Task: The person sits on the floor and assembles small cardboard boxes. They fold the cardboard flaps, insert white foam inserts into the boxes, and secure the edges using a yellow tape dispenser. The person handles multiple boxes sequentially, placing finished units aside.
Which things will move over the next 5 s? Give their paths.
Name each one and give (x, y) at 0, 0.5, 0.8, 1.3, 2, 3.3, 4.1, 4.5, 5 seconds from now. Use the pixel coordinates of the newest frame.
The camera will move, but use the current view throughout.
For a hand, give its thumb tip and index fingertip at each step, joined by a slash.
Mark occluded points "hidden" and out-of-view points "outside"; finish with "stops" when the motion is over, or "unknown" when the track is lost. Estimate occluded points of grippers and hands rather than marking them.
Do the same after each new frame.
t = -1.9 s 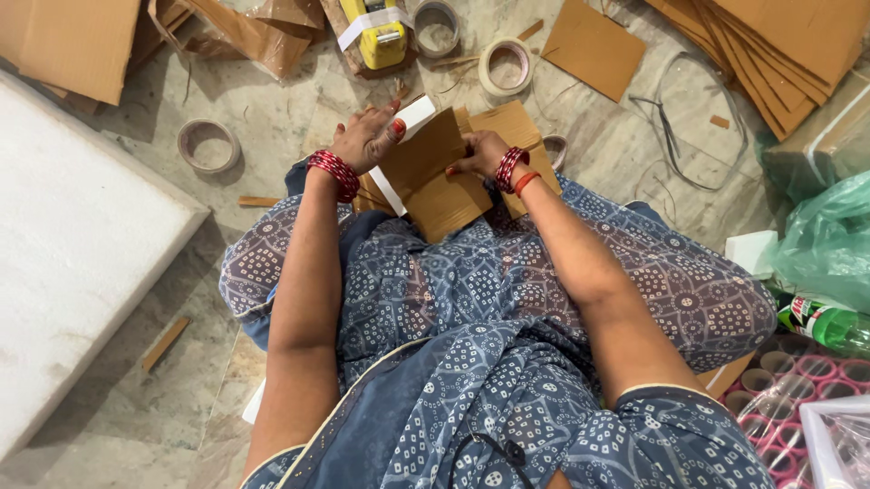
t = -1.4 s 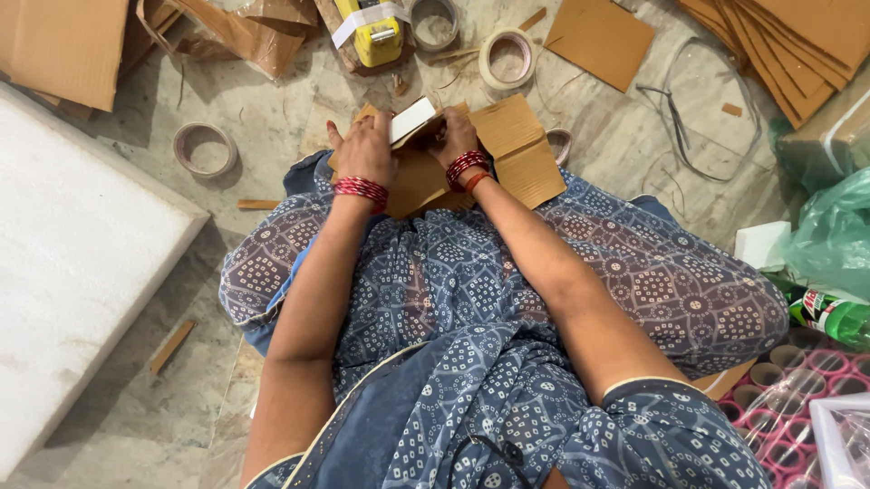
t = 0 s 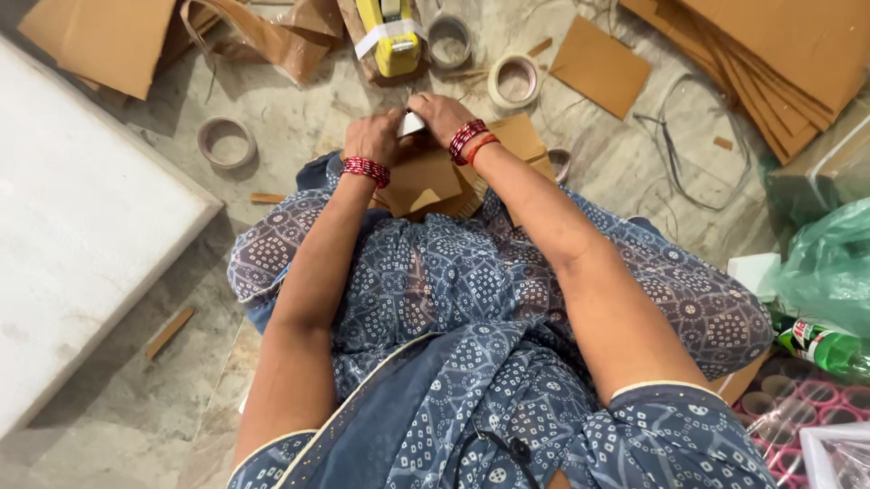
white foam corner piece: (411, 125) (416, 124) (416, 115) (414, 110) (420, 120) (422, 122) (412, 122) (434, 115) (416, 111)
folded brown cardboard liner: (421, 177) (418, 180) (417, 171) (418, 165) (416, 172) (421, 168) (418, 169) (436, 166) (433, 165)
left hand: (411, 140)/(398, 121) (405, 137)/(404, 111) (407, 137)/(401, 110) (404, 135)/(401, 101) (406, 139)/(407, 115) (407, 142)/(401, 117) (384, 141)/(387, 112) (412, 135)/(407, 107) (411, 133)/(407, 102)
right hand: (424, 117)/(413, 110) (432, 122)/(416, 106) (428, 70)/(424, 55) (430, 80)/(436, 84) (431, 144)/(447, 129) (425, 112)/(425, 108) (434, 135)/(437, 102) (466, 78)/(458, 63) (423, 94)/(427, 101)

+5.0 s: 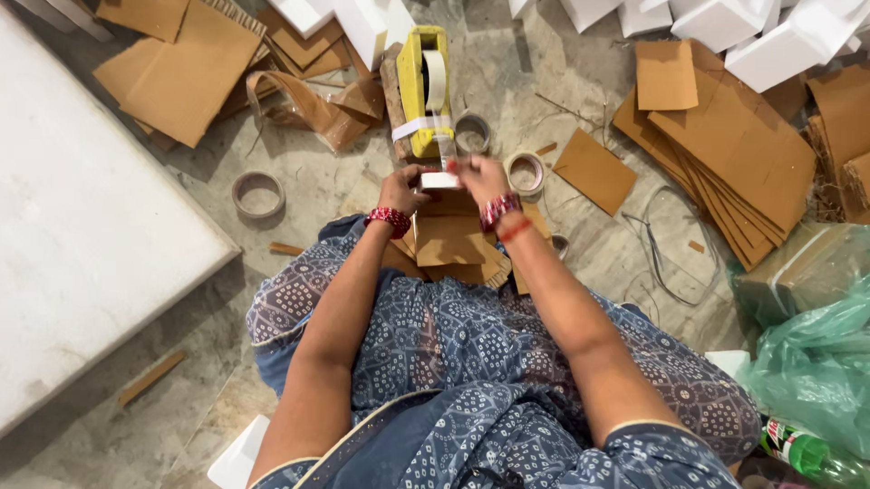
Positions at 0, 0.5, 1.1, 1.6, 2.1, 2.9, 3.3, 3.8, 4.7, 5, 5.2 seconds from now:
white foam corner piece: (439, 181) (455, 181) (456, 188) (447, 193) (448, 199) (437, 198) (436, 198) (444, 192) (468, 173) (442, 182) (450, 189)
folded brown cardboard liner: (447, 228) (448, 210) (445, 216) (451, 239) (450, 241) (448, 238) (445, 237) (453, 238) (464, 219) (458, 224) (448, 230)
left hand: (432, 198)/(433, 172) (429, 197)/(434, 173) (437, 204)/(436, 181) (442, 215)/(439, 193) (442, 212)/(439, 193) (443, 210)/(431, 189) (439, 207)/(428, 177) (431, 212)/(431, 190) (445, 203)/(431, 189) (432, 204)/(434, 173) (426, 199)/(441, 181)
right hand: (449, 168)/(450, 174) (438, 216)/(436, 218) (437, 224)/(439, 225) (434, 148)/(435, 152) (435, 149)/(436, 154) (433, 175)/(435, 176) (441, 190)/(448, 187) (434, 170)/(444, 157) (484, 205)/(509, 207) (472, 242)/(488, 255) (480, 213)/(489, 194)

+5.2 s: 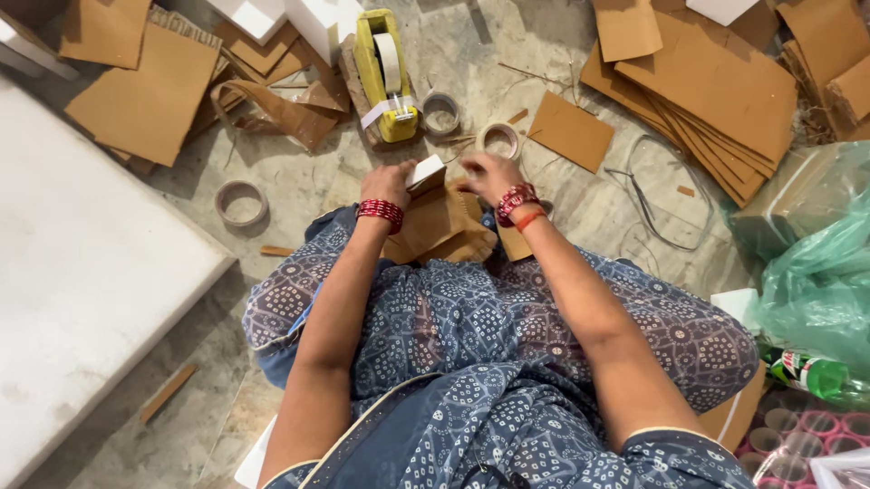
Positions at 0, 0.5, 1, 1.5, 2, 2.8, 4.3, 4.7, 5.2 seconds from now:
folded brown cardboard liner: (430, 212) (419, 215) (414, 210) (414, 210) (411, 212) (418, 209) stops
left hand: (402, 183)/(415, 163) (408, 181)/(412, 162) (395, 180)/(400, 162) (393, 179)/(400, 159) (393, 181)/(399, 160) (391, 177)/(399, 161) (395, 191)/(398, 168) (408, 189)/(408, 164) (406, 186)/(405, 160)
right hand: (460, 189)/(466, 169) (424, 180)/(415, 159) (400, 95)/(410, 103) (441, 189)/(441, 188) (428, 184)/(438, 175) (405, 120)/(405, 125) (450, 164)/(440, 139) (414, 105)/(421, 110) (417, 145)/(419, 149)

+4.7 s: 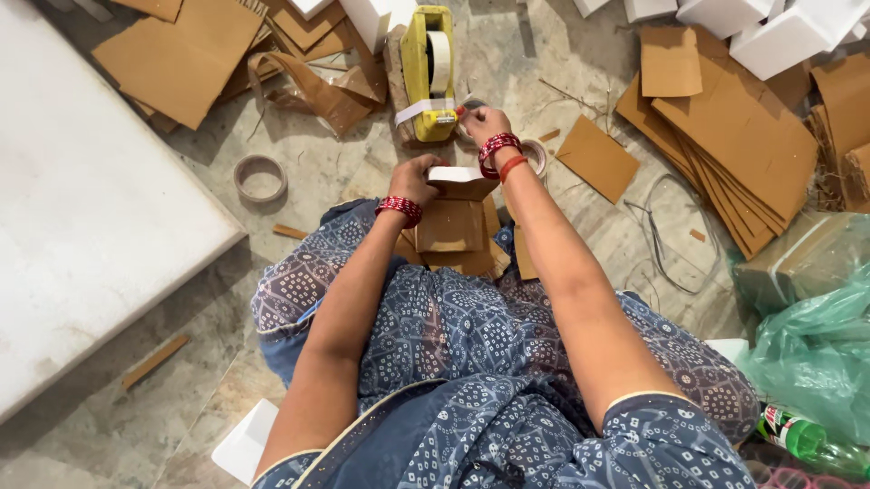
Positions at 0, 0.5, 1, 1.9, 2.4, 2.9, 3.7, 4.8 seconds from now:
white foam corner piece: (455, 174) (445, 168) (465, 171) (461, 171) (464, 186) (459, 189) (453, 193) (461, 177)
folded brown cardboard liner: (451, 217) (448, 217) (460, 199) (454, 203) (460, 230) stops
left hand: (439, 191)/(443, 166) (437, 187)/(440, 161) (439, 190)/(442, 165) (436, 188)/(439, 166) (441, 194)/(449, 178) (453, 202)/(455, 185) (438, 199)/(444, 172) (424, 192)/(432, 167)
right hand: (456, 109)/(461, 115) (455, 148)/(455, 153) (445, 209)/(443, 212) (446, 207)/(442, 210) (438, 128)/(437, 134) (441, 129)/(443, 138) (445, 174)/(456, 173) (495, 207)/(490, 170)

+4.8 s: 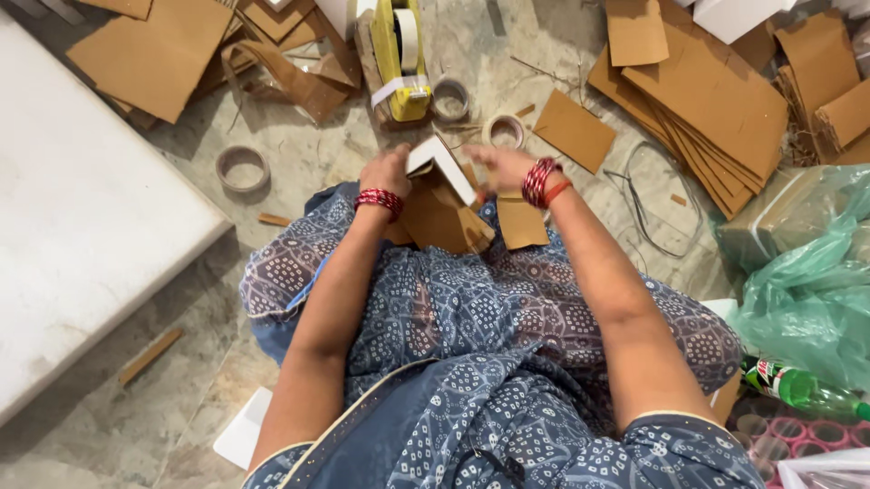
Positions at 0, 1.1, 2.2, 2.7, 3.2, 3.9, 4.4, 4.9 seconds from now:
white foam corner piece: (438, 155) (435, 133) (441, 149) (439, 165) (447, 185) (405, 171) (414, 172) (419, 182)
folded brown cardboard liner: (438, 208) (424, 187) (430, 199) (429, 207) (435, 209) (417, 211) (421, 196) (419, 206)
left hand: (403, 173)/(408, 147) (411, 154)/(408, 128) (405, 167)/(412, 137) (407, 172)/(405, 157) (421, 187)/(431, 171) (384, 197)/(372, 168) (391, 204)/(378, 188) (390, 201)/(388, 190)
right hand: (474, 181)/(466, 145) (447, 184)/(450, 169) (427, 107)/(427, 106) (407, 114)/(410, 120) (424, 157)/(438, 152) (456, 153)/(452, 147) (421, 215)/(404, 186) (410, 222)/(398, 199)

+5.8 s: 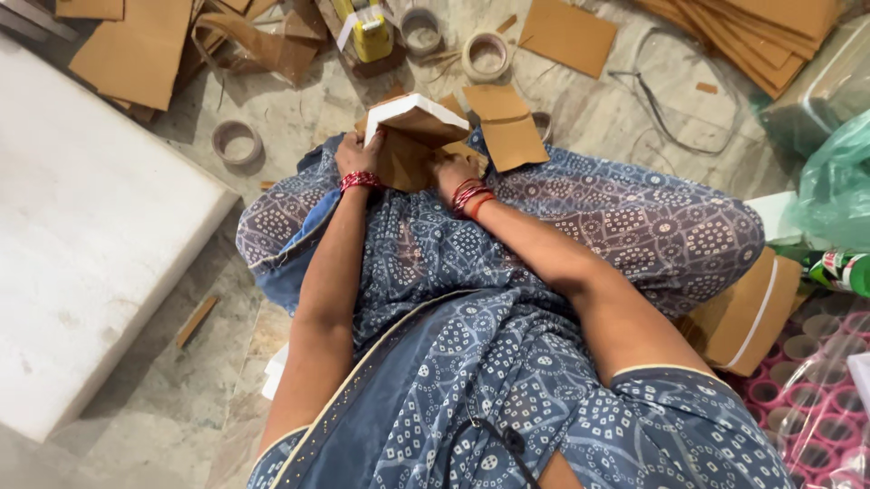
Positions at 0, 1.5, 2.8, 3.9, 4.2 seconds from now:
flat brown cardboard strip: (465, 155) (417, 117) (378, 93) (336, 133) (327, 114)
left hand: (381, 134)/(366, 140) (371, 113)/(369, 112) (379, 115)/(369, 101) (352, 99)/(348, 78) (349, 101)/(341, 81)
right hand: (442, 172)/(427, 154) outside (514, 2)/outside outside outside

